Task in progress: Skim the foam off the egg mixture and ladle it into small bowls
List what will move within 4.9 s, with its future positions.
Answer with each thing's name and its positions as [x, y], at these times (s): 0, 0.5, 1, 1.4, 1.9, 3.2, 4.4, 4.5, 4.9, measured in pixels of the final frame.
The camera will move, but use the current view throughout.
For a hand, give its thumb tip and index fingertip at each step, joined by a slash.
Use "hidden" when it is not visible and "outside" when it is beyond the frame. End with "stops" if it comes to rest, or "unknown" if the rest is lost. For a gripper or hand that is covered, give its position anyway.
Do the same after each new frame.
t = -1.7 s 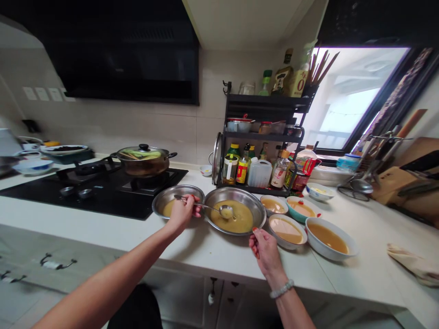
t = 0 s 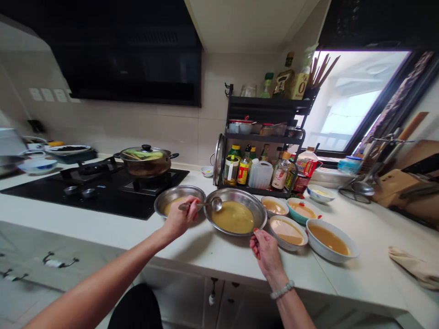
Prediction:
small steel ladle: [203, 205] [206, 207] [195, 201] [168, 192] [163, 198] [204, 205] [165, 195] [176, 196] [206, 206]
left hand: [198, 202]/[200, 205] [196, 195]/[199, 200] [185, 191]/[187, 194] [154, 185]/[158, 188] [161, 200]/[163, 201] [191, 191]/[194, 196] [158, 194]/[162, 196] [167, 194]/[172, 196] [202, 202]/[205, 207]

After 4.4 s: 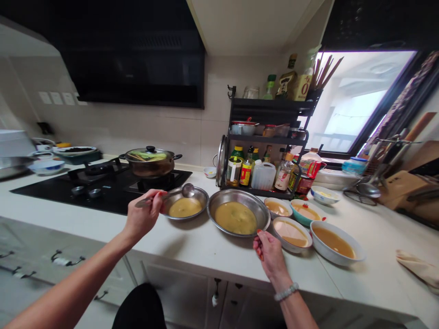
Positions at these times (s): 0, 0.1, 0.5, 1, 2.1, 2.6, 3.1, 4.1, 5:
small steel ladle: [169, 196] [180, 196] [210, 207] [213, 210] [163, 196] [172, 192] [201, 203] [209, 210] [205, 205]
left hand: [163, 195]/[166, 196] [172, 195]/[176, 196] [206, 203]/[208, 207] [201, 197]/[203, 201] [155, 190]/[158, 194] [167, 192]/[171, 193] [198, 201]/[200, 202] [197, 197]/[200, 202] [193, 193]/[195, 198]

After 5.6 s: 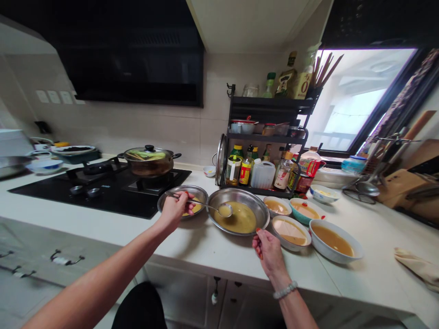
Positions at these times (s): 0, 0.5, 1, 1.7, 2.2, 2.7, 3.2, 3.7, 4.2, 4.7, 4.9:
small steel ladle: [204, 204] [181, 195] [162, 198] [173, 191] [206, 205] [210, 209] [204, 204] [168, 191] [161, 196] stops
left hand: [191, 192]/[193, 197] [166, 187]/[169, 190] [153, 191]/[156, 194] [162, 186]/[166, 189] [202, 200]/[203, 203] [203, 198]/[204, 203] [191, 192]/[193, 197] [154, 186]/[158, 188] [149, 190]/[152, 192] stops

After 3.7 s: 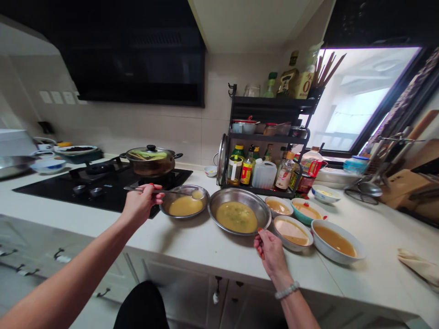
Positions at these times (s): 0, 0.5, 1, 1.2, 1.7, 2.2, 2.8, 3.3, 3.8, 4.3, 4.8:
small steel ladle: [170, 191] [163, 196] [163, 196] [164, 197] [169, 197] [211, 204] [211, 207] [188, 192] [167, 194] [212, 201] [219, 211]
left hand: [157, 185]/[160, 188] [151, 189]/[154, 191] [151, 191]/[153, 193] [152, 191]/[155, 193] [163, 198]/[166, 198] [205, 203]/[208, 206] [202, 196]/[203, 199] [174, 184]/[178, 186] [160, 193]/[163, 196] [205, 200]/[208, 204] [209, 199]/[211, 204]

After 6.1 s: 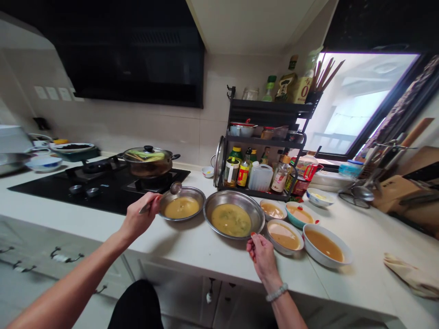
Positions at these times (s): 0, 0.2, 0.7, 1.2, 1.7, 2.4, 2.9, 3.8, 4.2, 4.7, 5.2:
small steel ladle: [163, 197] [177, 196] [215, 211] [209, 210] [172, 194] [180, 198] [214, 208] [189, 198] [164, 198] [180, 200] [211, 217]
left hand: [159, 198]/[162, 200] [168, 196]/[173, 198] [210, 206]/[213, 211] [197, 198]/[199, 202] [160, 187]/[163, 189] [172, 198]/[177, 199] [211, 205]/[214, 210] [174, 190]/[177, 193] [152, 191]/[155, 194] [173, 200]/[177, 201] [205, 209]/[206, 216]

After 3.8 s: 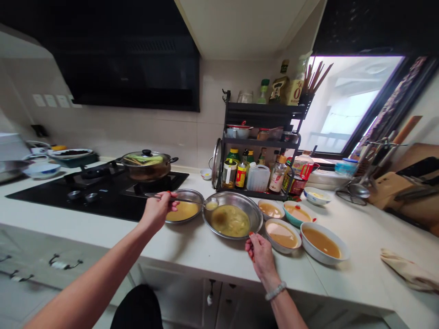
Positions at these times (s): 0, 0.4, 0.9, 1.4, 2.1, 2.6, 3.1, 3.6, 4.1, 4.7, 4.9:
small steel ladle: [187, 200] [162, 201] [179, 202] [209, 218] [191, 205] [156, 204] [166, 208] [223, 235] [237, 238] [251, 237] [253, 236]
left hand: [172, 192]/[175, 195] [150, 194]/[154, 197] [171, 202]/[176, 203] [203, 210]/[204, 217] [178, 196]/[180, 199] [147, 199]/[152, 203] [160, 212]/[164, 212] [221, 239]/[227, 239] [214, 237]/[213, 232] [214, 224]/[211, 232] [212, 223]/[210, 231]

